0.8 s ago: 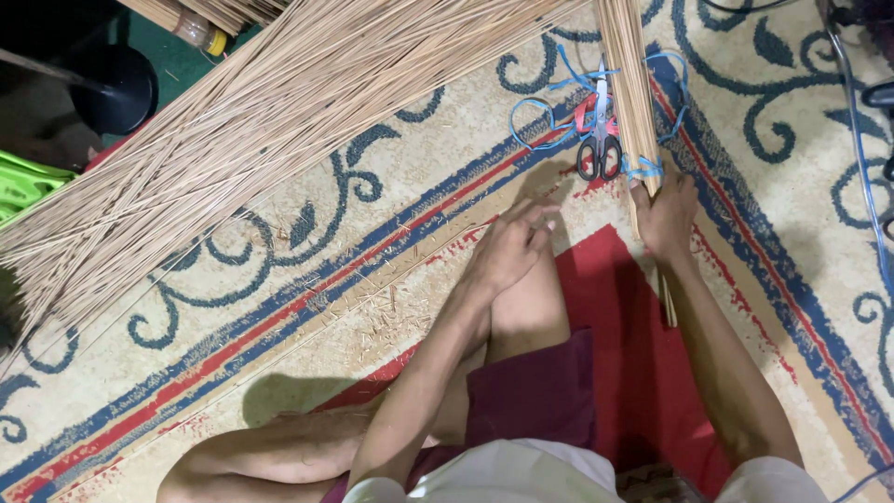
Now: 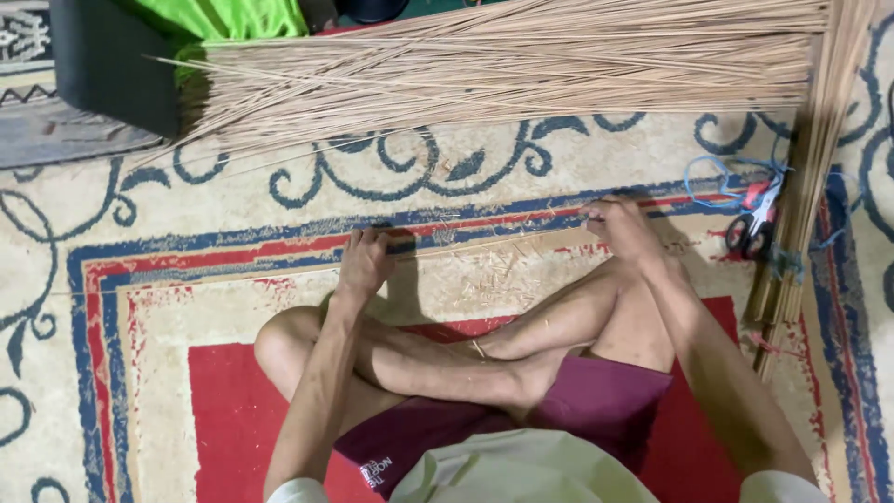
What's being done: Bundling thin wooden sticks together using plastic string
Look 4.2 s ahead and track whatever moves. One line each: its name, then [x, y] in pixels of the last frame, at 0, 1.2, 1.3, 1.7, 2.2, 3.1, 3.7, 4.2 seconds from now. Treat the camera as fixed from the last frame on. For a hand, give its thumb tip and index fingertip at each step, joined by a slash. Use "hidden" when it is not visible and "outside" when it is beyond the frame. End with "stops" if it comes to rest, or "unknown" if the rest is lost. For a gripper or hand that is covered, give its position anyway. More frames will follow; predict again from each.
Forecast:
single thin wooden stick: [349, 257] [377, 228] [371, 228] [271, 243] [310, 237] [343, 242] [362, 215] [392, 213]
left hand: [387, 258]/[388, 244] [398, 231]/[394, 236] [378, 229]/[378, 236] [236, 266]/[243, 270] [283, 245]/[278, 247] [377, 241]/[371, 248] [337, 227]/[331, 222] [363, 200]/[362, 196]
right hand: [587, 227]/[580, 214] [529, 217]/[525, 183] [514, 222]/[506, 222] [629, 195]/[632, 175] [524, 228]/[541, 232] [544, 226]/[536, 225] [625, 190]/[624, 181] [596, 155]/[594, 147]

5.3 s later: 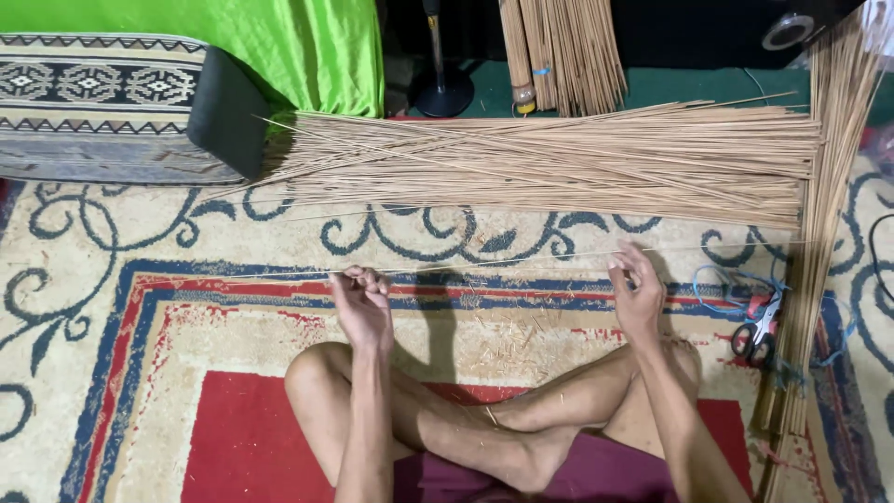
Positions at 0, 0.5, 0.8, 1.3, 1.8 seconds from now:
single thin wooden stick: [492, 261] [620, 332] [676, 317] [610, 310] [616, 326]
left hand: [330, 278]/[354, 270] [397, 342]/[429, 339] [434, 345]/[467, 351] [420, 312]/[422, 304] [452, 311]/[458, 308]
right hand: [611, 266]/[623, 246] [580, 333]/[585, 313] [541, 337]/[532, 327] [532, 307]/[524, 309] [514, 319]/[505, 322]

